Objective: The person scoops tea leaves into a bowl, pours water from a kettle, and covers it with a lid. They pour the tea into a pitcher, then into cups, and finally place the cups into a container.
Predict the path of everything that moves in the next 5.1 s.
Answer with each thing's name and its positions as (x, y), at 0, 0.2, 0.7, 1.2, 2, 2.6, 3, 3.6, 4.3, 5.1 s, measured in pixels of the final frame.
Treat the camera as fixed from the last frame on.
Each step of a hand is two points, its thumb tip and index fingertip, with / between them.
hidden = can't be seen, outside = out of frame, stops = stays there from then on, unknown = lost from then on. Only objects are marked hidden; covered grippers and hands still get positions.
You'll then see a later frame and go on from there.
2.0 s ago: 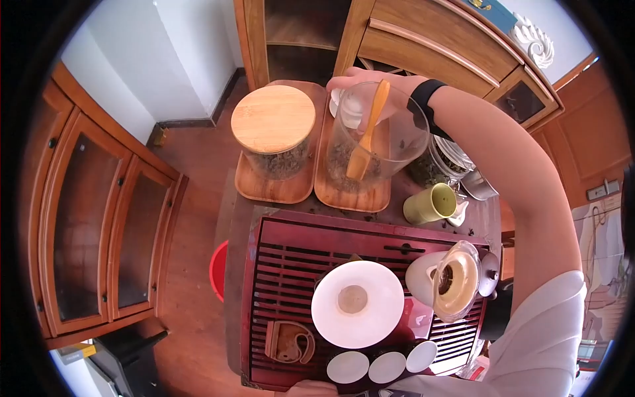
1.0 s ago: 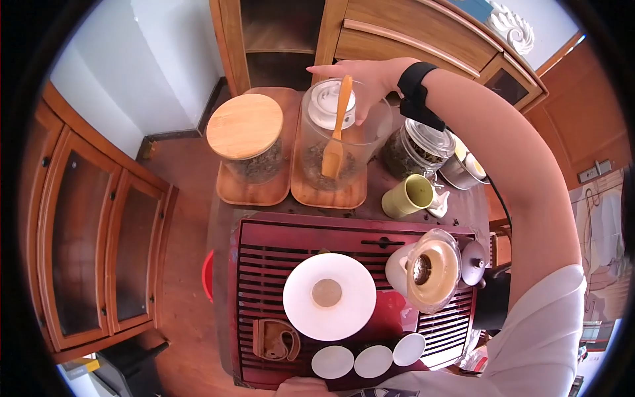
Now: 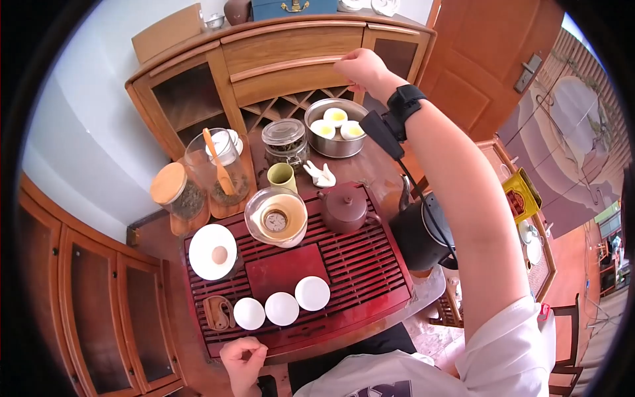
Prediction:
round steel basin: (336, 128) (336, 128) (337, 129) (338, 128) (345, 125) (341, 121) (345, 95) (407, 171) (389, 312) (379, 302)
small white teacup: (335, 117) (335, 117) (334, 118) (336, 117) (342, 113) (340, 110) (342, 82) (381, 134) (366, 296) (356, 287)
small white teacup: (322, 129) (322, 129) (323, 129) (324, 129) (330, 125) (326, 121) (328, 93) (385, 181) (378, 336) (368, 328)
small white teacup: (352, 130) (352, 130) (352, 131) (355, 129) (358, 126) (355, 120) (361, 92) (435, 161) (408, 297) (399, 288)
left hand: (261, 346)/(258, 348) (263, 345)/(259, 347) (265, 346)/(261, 347) (268, 350)/(264, 349) (270, 351)/(264, 351) (269, 349)/(265, 350) (267, 344)/(264, 346) (334, 364)/(293, 332) (393, 367)/(332, 320) (378, 355)/(323, 307)
right hand: (330, 69)/(339, 68) (339, 117)/(346, 117) (350, 129)/(352, 122) (364, 121)/(372, 127) (369, 132)/(362, 132) (358, 125)/(354, 121) (368, 94)/(361, 91) (480, 193)/(464, 194) (437, 315)/(424, 306) (428, 305)/(412, 290)

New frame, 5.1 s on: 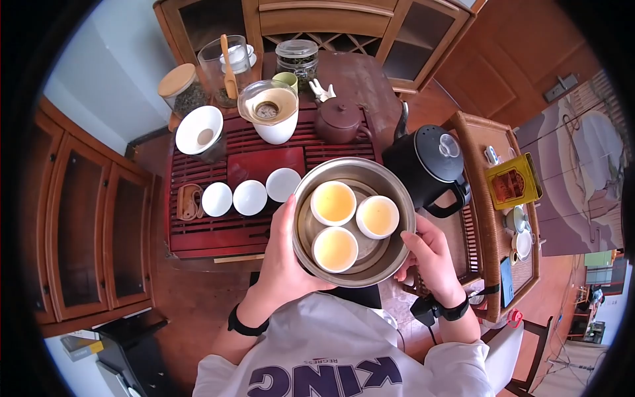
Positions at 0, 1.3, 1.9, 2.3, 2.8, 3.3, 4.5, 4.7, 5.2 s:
small white teacup: (333, 203) (328, 205) (346, 206) (378, 276) (346, 274) (360, 202) (386, 210) (383, 214) (371, 223)
small white teacup: (377, 216) (373, 229) (382, 211) (370, 212) (374, 212) hidden (365, 212) (363, 212) (362, 204)
left hand: (340, 280)/(290, 197) (344, 272)/(284, 210) (343, 273)/(285, 211) (342, 267)/(287, 210) (327, 247)/(285, 210) (333, 253)/(285, 214) (343, 267)/(286, 212) (344, 269)/(287, 213) (344, 272)/(288, 213)
right hand: (403, 234)/(390, 215) (346, 222)/(331, 188) (363, 232)/(330, 177) (302, 263)/(263, 179) (335, 284)/(295, 222) (367, 244)/(345, 167) (372, 251)/(391, 177) (369, 255)/(388, 183) (356, 258)/(373, 196)

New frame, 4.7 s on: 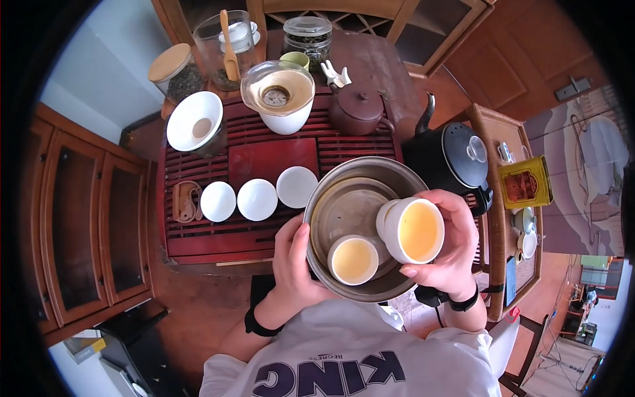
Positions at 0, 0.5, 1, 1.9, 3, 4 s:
small white teacup: (415, 230) (398, 237) (404, 232) (370, 215) (351, 205) (353, 205)
right hand: (397, 275)/(420, 193) (381, 274)/(402, 206) (386, 277)/(412, 198) (371, 247)/(373, 186) (361, 233)/(353, 180) (370, 232)/(350, 181)

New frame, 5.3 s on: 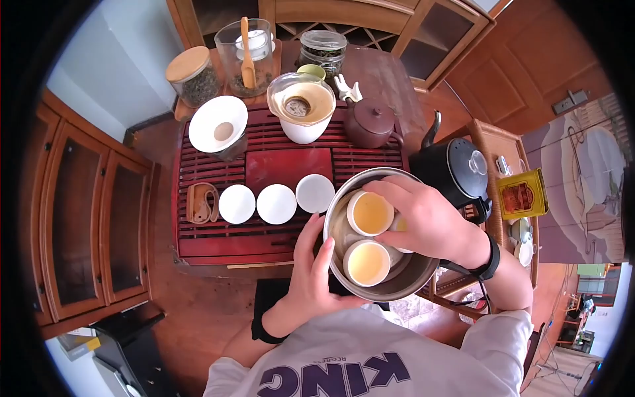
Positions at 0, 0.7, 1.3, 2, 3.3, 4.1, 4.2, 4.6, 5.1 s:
small white teacup: (367, 263) (369, 265) (375, 264) (381, 264) (397, 264) (369, 214) (371, 211) (379, 207) (388, 204)
left hand: (373, 295)/(331, 235) (379, 301)/(361, 248) (381, 289)/(375, 254) (370, 284)/(382, 250) (398, 290)/(394, 192) (369, 242)/(375, 162) (370, 235)/(384, 165) (369, 230)/(404, 175) (379, 218)/(434, 195)
right hand: (380, 234)/(371, 189) (381, 233)/(373, 187) (387, 238)/(383, 186) (415, 243)/(425, 201) (382, 285)/(449, 203) (381, 236)/(390, 182) (379, 237)/(387, 185) (379, 234)/(389, 196) (378, 236)/(388, 192)

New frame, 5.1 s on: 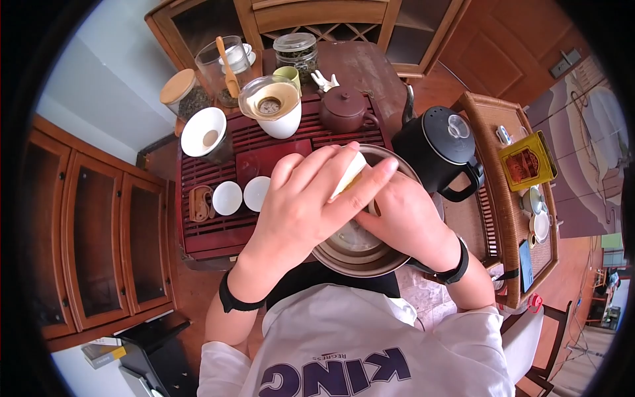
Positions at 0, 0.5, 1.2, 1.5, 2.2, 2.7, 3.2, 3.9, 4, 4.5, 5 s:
small white teacup: (345, 175) (339, 208) (354, 237) (354, 239) (348, 234) stops
small white teacup: (376, 206) (376, 206) (383, 212) (389, 205) (366, 185) (350, 180) (366, 179) (384, 217) stops
left hand: (345, 192)/(382, 155) (347, 236)/(334, 167) (361, 263)/(353, 216) (358, 263)/(355, 218) (340, 254)/(348, 214) (342, 256)/(334, 225) (346, 256)/(333, 228) (348, 259)/(335, 231) (348, 259)/(332, 231) (350, 260)/(329, 236) (351, 253)/(327, 235)
right hand: (358, 213)/(359, 168) (374, 216)/(374, 154) (401, 224)/(378, 184) (404, 227)/(389, 184) (382, 201)/(366, 161) (375, 189)/(346, 161) (382, 190)/(358, 164) (400, 234)/(377, 198) (399, 235)/(376, 198) (400, 217)/(380, 179) (370, 213)/(351, 176)

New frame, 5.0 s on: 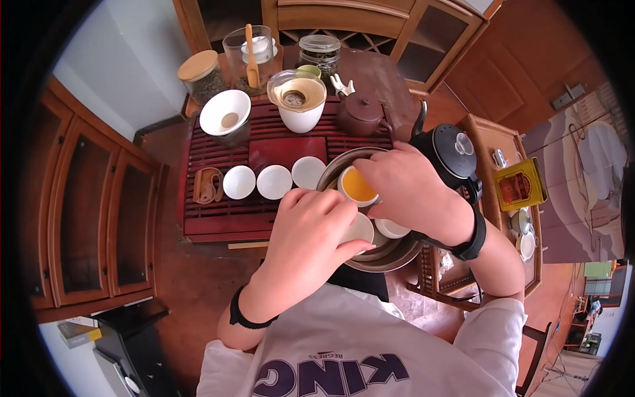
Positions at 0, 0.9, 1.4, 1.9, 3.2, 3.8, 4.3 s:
small white teacup: (358, 186) (357, 188) (372, 198) (353, 215) (355, 187) (334, 78) (319, 74)
left hand: (362, 247)/(343, 226) (354, 268)/(338, 236) (359, 257)/(336, 204) (363, 254)/(336, 165) (299, 226)/(286, 213) (306, 221)/(294, 229) (307, 216)/(295, 226)
right hand: (379, 213)/(366, 176) (372, 207)/(363, 175) (390, 221)/(371, 175) (371, 239)/(353, 190) (364, 228)/(349, 156) (336, 106)/(332, 59) (325, 99)/(316, 58)

